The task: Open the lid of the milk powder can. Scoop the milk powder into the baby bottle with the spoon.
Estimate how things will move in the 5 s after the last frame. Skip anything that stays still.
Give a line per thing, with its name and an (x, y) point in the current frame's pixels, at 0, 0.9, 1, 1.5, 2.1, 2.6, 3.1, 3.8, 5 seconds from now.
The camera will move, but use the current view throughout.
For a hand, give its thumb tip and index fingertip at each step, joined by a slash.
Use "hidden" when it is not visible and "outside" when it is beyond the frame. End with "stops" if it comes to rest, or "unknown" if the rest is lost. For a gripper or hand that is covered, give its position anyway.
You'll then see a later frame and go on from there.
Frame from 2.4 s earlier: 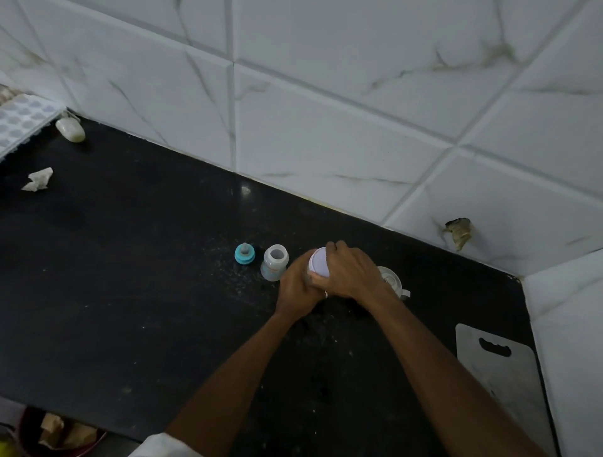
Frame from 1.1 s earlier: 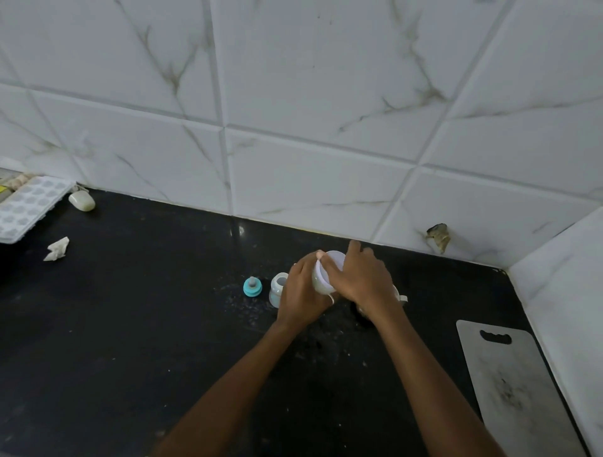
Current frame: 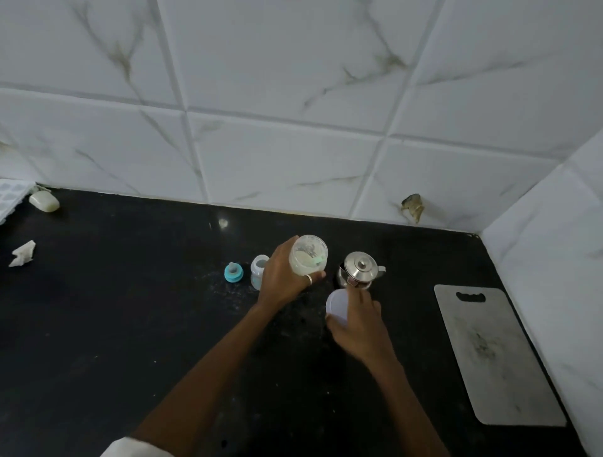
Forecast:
round lavender lid: (340, 305) (343, 347) stops
milk powder jar: (308, 256) (311, 273) (312, 273) (310, 277) (312, 276) (309, 276) (310, 278) (302, 273) (304, 276)
pale green measuring scoop: (314, 259) (320, 275) (321, 275) (317, 277) (316, 275) (311, 277) (311, 281) (311, 271) (309, 278)
left hand: (327, 274)/(301, 241) (329, 292)/(301, 254) (328, 294)/(302, 254) (315, 301)/(303, 253) (314, 300)/(302, 254) (311, 302)/(302, 254) (308, 305)/(303, 255) (313, 297)/(291, 252) (306, 301)/(297, 253)
right hand: (328, 315)/(347, 283) (336, 293)/(338, 285) (335, 276)/(335, 270) (321, 280)/(325, 266) (331, 287)/(327, 284) (322, 284)/(320, 287) (322, 285)/(312, 285) (333, 271)/(329, 267) (318, 283)/(308, 282)

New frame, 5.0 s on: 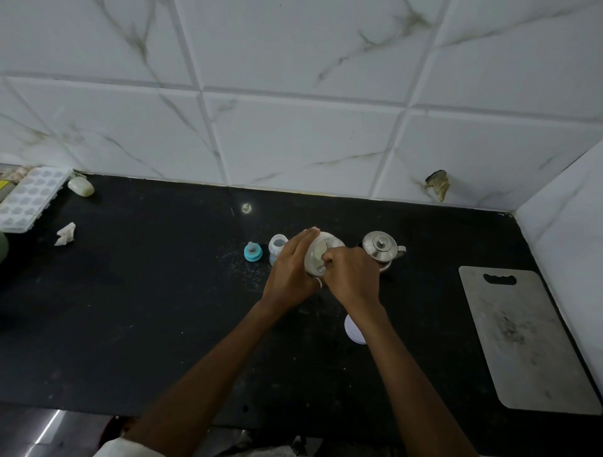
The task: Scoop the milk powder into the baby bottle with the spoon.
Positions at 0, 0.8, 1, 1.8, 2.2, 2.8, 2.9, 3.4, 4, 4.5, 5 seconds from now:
pale green measuring scoop: (325, 256) (323, 251) (329, 249) (344, 236) (346, 233) (324, 219) (319, 220) (310, 226) (305, 152) (296, 115) (286, 106)
clear baby bottle: (277, 248) (277, 248) (277, 248) (277, 248) (277, 248) (277, 248) (277, 248) (280, 248) (278, 186) (274, 139) (272, 134)
left hand: (322, 279)/(312, 232) (328, 277)/(307, 234) (329, 276)/(305, 233) (346, 263)/(324, 233) (345, 264)/(322, 234) (305, 250)/(271, 225) (298, 247)/(266, 222) (292, 260)/(275, 240) (296, 197)/(278, 172) (294, 153)/(267, 115) (294, 145)/(267, 108)
right hand: (334, 261)/(324, 261) (342, 252)/(339, 247) (353, 252)/(350, 246) (365, 245)/(364, 237) (366, 241)/(366, 234) (345, 228)/(343, 221) (339, 229)/(338, 221) (331, 234)/(330, 226) (335, 162)/(334, 155) (334, 123)/(330, 115) (321, 105)/(313, 101)

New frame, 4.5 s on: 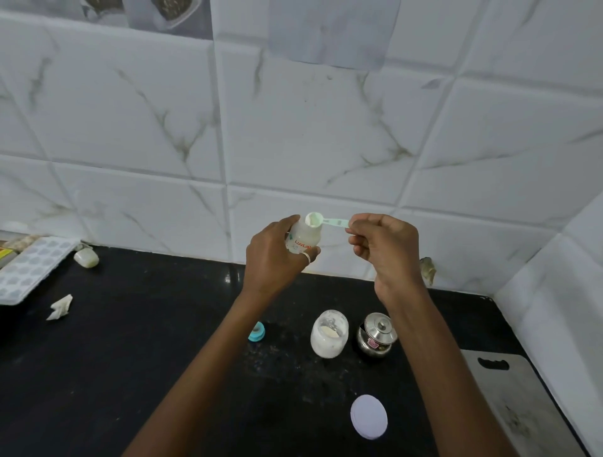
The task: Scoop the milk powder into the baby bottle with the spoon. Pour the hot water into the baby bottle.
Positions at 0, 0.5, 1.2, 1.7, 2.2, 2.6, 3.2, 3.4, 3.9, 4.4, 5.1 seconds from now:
pale green measuring scoop: (327, 221) (322, 216) (317, 212) (315, 212) (319, 218) (342, 228) (360, 285) (351, 314) (336, 324) (339, 330) (339, 330)
clear baby bottle: (303, 236) (301, 231) (302, 229) (301, 230) (304, 239) (312, 248) (313, 271) (311, 277) (309, 290) (315, 292) (368, 296)
left hand: (317, 246)/(295, 215) (317, 240)/(295, 209) (320, 234)/(295, 203) (319, 233)/(293, 204) (322, 243)/(298, 214) (326, 258)/(306, 229) (328, 280)/(310, 257) (324, 288)/(307, 264) (321, 302)/(306, 279) (324, 305)/(310, 282) (372, 308)/(357, 282)
right hand: (354, 228)/(351, 222) (347, 216)/(340, 212) (351, 227)/(337, 214) (357, 227)/(333, 219) (353, 229)/(344, 218) (369, 235)/(369, 229) (382, 298)/(381, 290) (372, 321)/(370, 315) (348, 320)/(342, 319) (351, 307)/(350, 313) (395, 318)/(396, 338)

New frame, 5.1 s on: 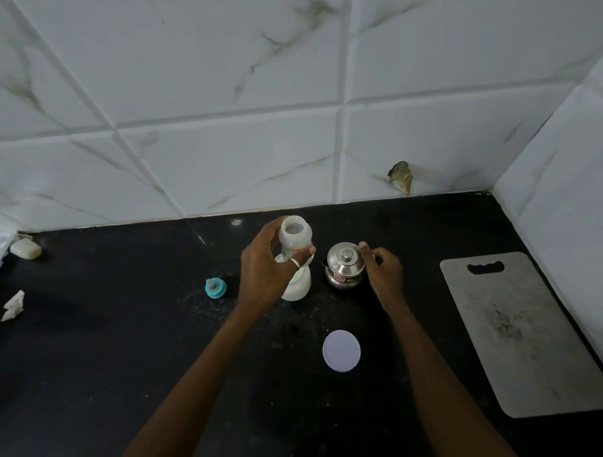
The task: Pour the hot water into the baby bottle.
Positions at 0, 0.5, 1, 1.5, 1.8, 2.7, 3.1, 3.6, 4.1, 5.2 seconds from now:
clear baby bottle: (296, 239) (279, 242) (249, 206) (162, 108) (134, 82) (139, 99) (138, 105) stops
small steel teapot: (345, 266) (343, 263) (323, 185) (201, 27) outside outside outside outside outside outside
left hand: (312, 249)/(292, 221) (298, 253)/(276, 224) (270, 215)/(245, 181) (182, 109)/(144, 54) (150, 78)/(106, 15) (153, 95)/(109, 34) (155, 102)/(114, 41) stops
right hand: (362, 245)/(366, 267) (357, 241)/(349, 254) (350, 148)/(355, 169) outside outside outside outside outside outside outside

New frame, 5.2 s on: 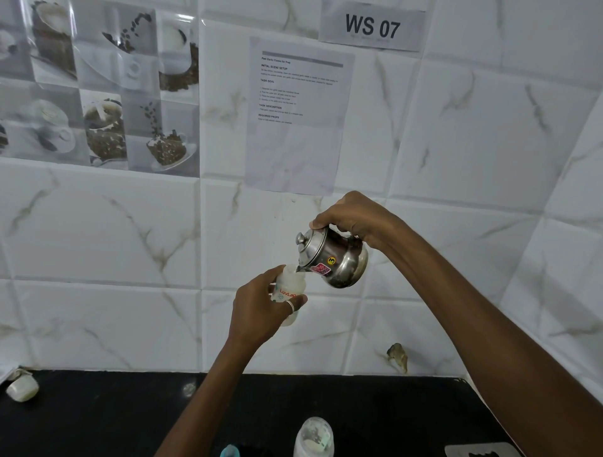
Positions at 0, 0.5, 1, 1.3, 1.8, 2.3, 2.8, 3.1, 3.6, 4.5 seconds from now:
clear baby bottle: (288, 293) (288, 293) (290, 293) (290, 293) (290, 295) (294, 295) (298, 297) (297, 298) (295, 296) (309, 293)
small steel teapot: (333, 257) (333, 258) (333, 258) (334, 258) (338, 264) (342, 267) (347, 267) (343, 265) (340, 265) (368, 279)
left hand: (303, 294)/(283, 264) (303, 294)/(283, 263) (303, 293)/(282, 262) (304, 294)/(283, 263) (304, 295)/(283, 265) (307, 295)/(286, 265) (312, 297)/(292, 267) (311, 298)/(292, 268) (309, 296)/(290, 267) (324, 291)/(304, 266)
right hand: (310, 225)/(325, 224) (309, 225)/(324, 223) (311, 226)/(326, 224) (310, 225)/(327, 221) (320, 230)/(338, 230) (333, 232)/(346, 236) (335, 233)/(344, 238) (323, 233)/(335, 233) (326, 230)/(342, 234) (383, 249)/(389, 261)

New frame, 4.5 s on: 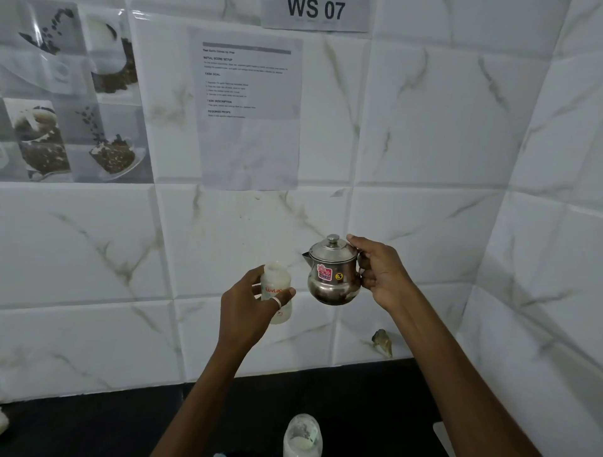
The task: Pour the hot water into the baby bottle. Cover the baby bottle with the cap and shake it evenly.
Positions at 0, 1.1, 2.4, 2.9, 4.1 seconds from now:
clear baby bottle: (276, 292) (294, 363) (293, 402) (283, 402) (144, 455)
small steel teapot: (334, 271) (361, 387) (350, 432) stops
left hand: (290, 289)/(270, 265) (308, 369)/(288, 345) (308, 411)/(288, 386) (297, 412)/(276, 384) outside/(142, 434)
right hand: (348, 239)/(354, 251) (370, 366)/(365, 369) (361, 412)/(363, 426) (365, 386)/(363, 397) outside/(208, 446)

